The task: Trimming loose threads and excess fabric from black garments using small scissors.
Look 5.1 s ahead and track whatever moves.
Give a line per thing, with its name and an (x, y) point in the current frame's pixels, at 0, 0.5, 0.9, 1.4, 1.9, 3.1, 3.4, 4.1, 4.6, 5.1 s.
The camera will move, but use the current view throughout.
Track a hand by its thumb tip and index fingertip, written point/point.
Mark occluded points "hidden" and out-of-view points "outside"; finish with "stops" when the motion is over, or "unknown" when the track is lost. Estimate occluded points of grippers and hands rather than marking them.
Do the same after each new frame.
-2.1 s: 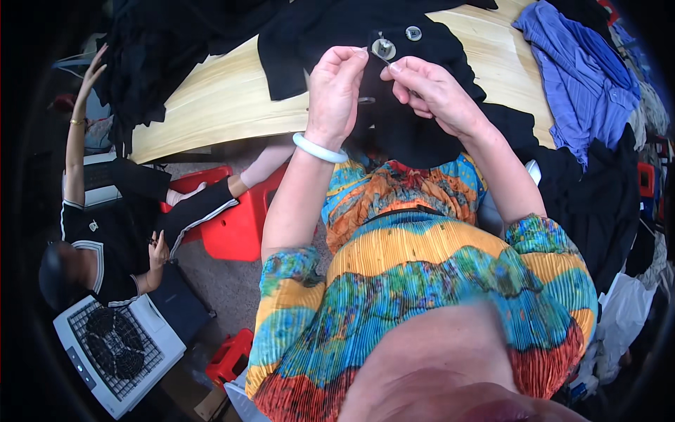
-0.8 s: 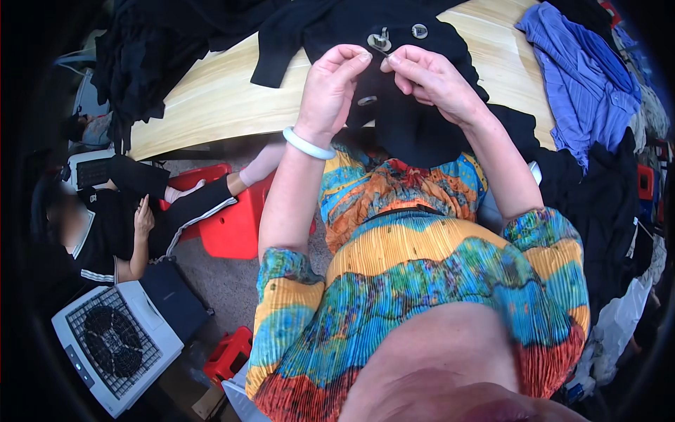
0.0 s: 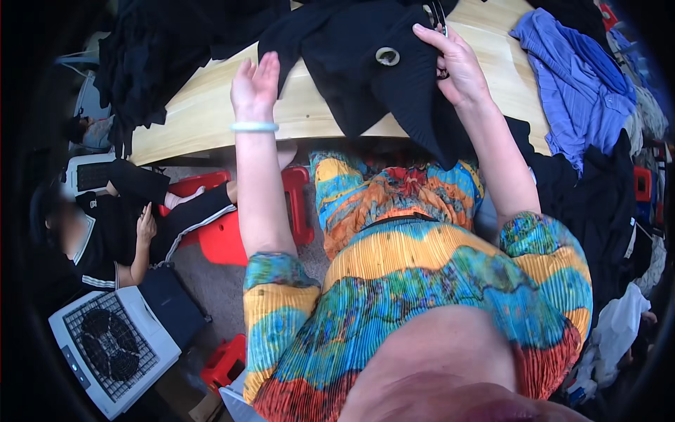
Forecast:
small metal thread snips: (439, 21) (437, 29) (419, 39) (402, 46) (400, 92) (408, 83) (393, 88) (407, 63) (396, 89) (436, 75)
black buttoned cardigan: (380, 65) (381, 71) (386, 75) (387, 76) (383, 73) (387, 81) (381, 81) (377, 81) (381, 80) (386, 95)
left hand: (251, 58)/(263, 52) (361, 65)/(359, 48) (366, 66)/(363, 61) (363, 77)/(366, 80) (352, 78)/(355, 77) (349, 69)/(355, 70) (347, 69)/(355, 70) (322, 73)/(330, 72) (357, 103)/(353, 89) (352, 167)/(352, 151)
right hand: (420, 30)/(423, 31) (415, 38)/(419, 36) (392, 51)/(401, 34) (382, 59)/(391, 39) (397, 101)/(397, 87) (393, 100)/(391, 61) (381, 102)/(382, 59) (388, 74)/(391, 56) (375, 102)/(375, 73) (427, 83)/(424, 78)

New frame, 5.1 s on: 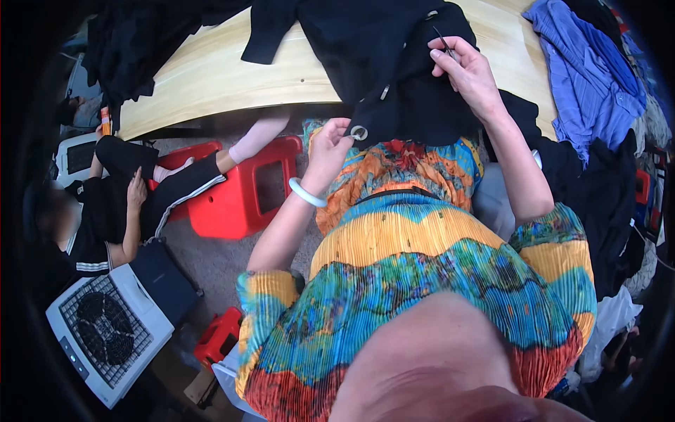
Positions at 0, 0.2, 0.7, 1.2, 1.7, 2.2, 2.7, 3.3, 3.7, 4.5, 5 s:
small metal thread snips: (446, 46) (445, 43) (460, 40) (459, 46) (481, 37) (419, 15) (469, 42) outside hidden hidden hidden
black buttoned cardigan: (390, 63) (392, 65) (407, 67) (409, 64) (414, 50) (406, 48) (404, 38) (415, 10) (568, 57) (591, 16) outside
left hand: (350, 137)/(350, 121) (367, 123)/(358, 105) (360, 48)/(379, 48) (367, 48)/(385, 46) (343, 109)/(348, 103) (340, 78)/(344, 69) (313, 33)/(325, 18) unknown
right hand: (436, 54)/(432, 49) (435, 50)/(432, 43) (449, 44)/(444, 38) (446, 51)/(441, 43) (472, 41)/(468, 34) (403, 17)/(413, 8) (471, 55)/(462, 14) outside unknown

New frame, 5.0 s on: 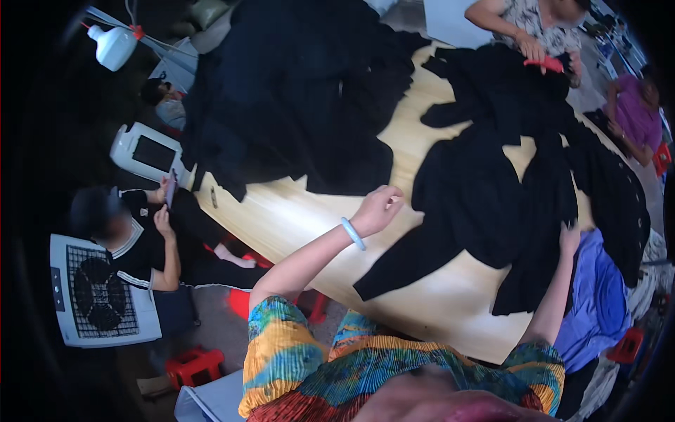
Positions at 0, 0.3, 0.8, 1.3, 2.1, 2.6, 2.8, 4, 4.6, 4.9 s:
small metal thread snips: hidden hidden (484, 217) hidden hidden (271, 83) (229, 163) (464, 199) (481, 173) (492, 189)
black buttoned cardigan: (540, 227) (557, 229) stops
black buttoned cardigan: hidden (309, 60) (307, 60) (198, 49) (253, 163) (221, 95) (230, 90) (446, 290) (422, 319) (446, 292)
left hand: (400, 202)/(399, 197) (359, 89)/(353, 66) (279, 19)/(264, 25) (131, 16)/(148, 2) (281, 285)/(282, 255) (250, 186)/(251, 174) (224, 65)/(244, 72) (439, 243)/(408, 187) (360, 213)/(405, 189) (396, 234)/(423, 195)
right hand: (563, 221)/(575, 217) (488, 218)/(481, 203) (478, 215)/(475, 209) (406, 134)/(403, 133) (297, 26)/(269, 57) (247, 107)/(248, 108) (210, 209)/(217, 189) (458, 159)/(442, 173) (441, 188)/(406, 168) (461, 210)/(453, 212)

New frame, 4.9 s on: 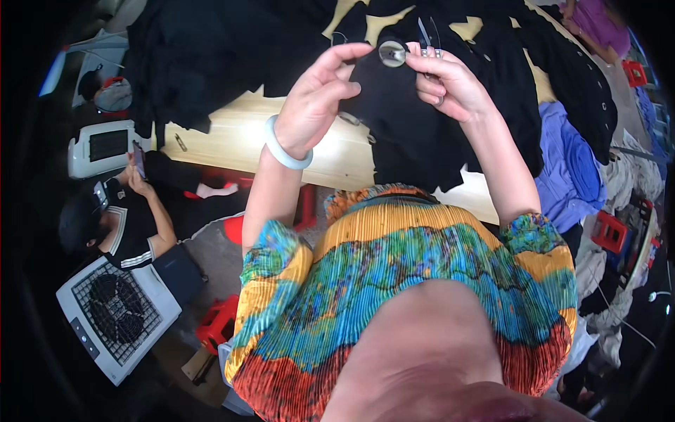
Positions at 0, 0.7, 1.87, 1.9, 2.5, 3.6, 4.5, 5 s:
small metal thread snips: (430, 42) (416, 73) (403, 72) (402, 72) (407, 72) (397, 118) (462, 54) (467, 65)
left hand: (358, 87)/(373, 53) (376, 103)/(364, 81) (380, 97)/(370, 91) (380, 96)/(370, 90) (376, 90)/(372, 93) (387, 105)/(387, 107) (386, 108)/(406, 93) (375, 110)/(384, 80)
right hand: (408, 61)/(402, 64) (392, 93)/(386, 81) (390, 87)/(384, 87) (390, 87)/(385, 88) (394, 86)/(388, 87) (399, 120)/(405, 122) (452, 60)/(452, 53) (443, 70)/(450, 50)

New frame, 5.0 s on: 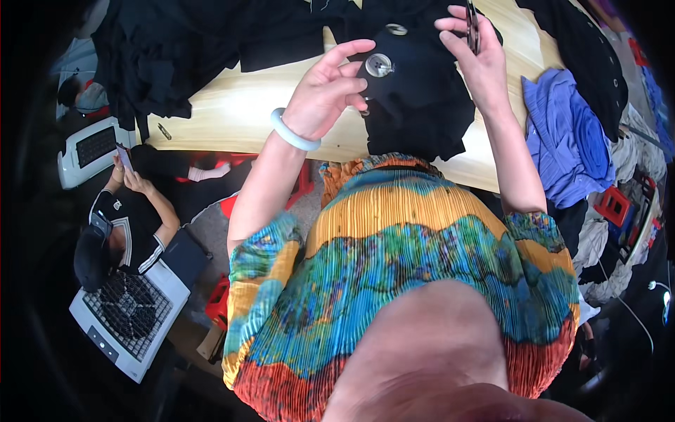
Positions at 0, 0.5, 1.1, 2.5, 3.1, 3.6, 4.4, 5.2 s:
small metal thread snips: (472, 28) (423, 58) (413, 52) (405, 52) (411, 45) (413, 49) (411, 55) (397, 77)
left hand: (362, 83)/(372, 46) (376, 77)/(390, 50) (365, 59)/(371, 61) (355, 59)/(369, 38) (379, 70)/(375, 54) (375, 65)/(377, 69) (384, 78)/(383, 75) (379, 69)/(382, 70)
right hand: (443, 33)/(452, 10) (407, 72)/(411, 44) (407, 63)/(412, 47) (400, 74)/(379, 34) (397, 66)/(392, 44) (400, 72)/(395, 50) (406, 75)/(397, 59) (413, 81)/(396, 93)

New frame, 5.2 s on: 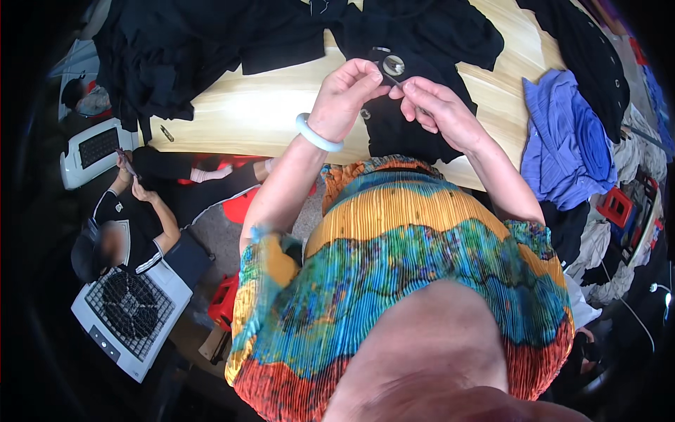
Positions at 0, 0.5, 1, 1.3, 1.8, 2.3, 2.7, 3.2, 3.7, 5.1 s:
small metal thread snips: (394, 80) (395, 74) (425, 37) (447, 33) (441, 49) (411, 54) (406, 58) (424, 48) (398, 81) (409, 74)
black buttoned cardigan: (417, 84) (415, 84) (412, 86) (417, 85) (421, 97) (414, 100) (411, 97) (413, 93) (418, 89) (418, 96)
left hand: (376, 73)/(379, 74) (372, 76)/(376, 76) (363, 60)/(369, 49) (394, 82)/(395, 59) (367, 103)/(384, 64) (371, 86)/(373, 69) (379, 80)/(378, 73) (370, 72)/(374, 73) (381, 81)/(383, 79) (366, 81)/(375, 63)
right hand: (410, 84)/(394, 97) (408, 75)/(395, 91) (414, 55)/(411, 37) (435, 38)/(433, 29) (432, 72)/(420, 33) (406, 80)/(391, 44) (402, 82)/(389, 54) (428, 60)/(422, 50) (412, 87)/(404, 100) (398, 87)/(394, 55)

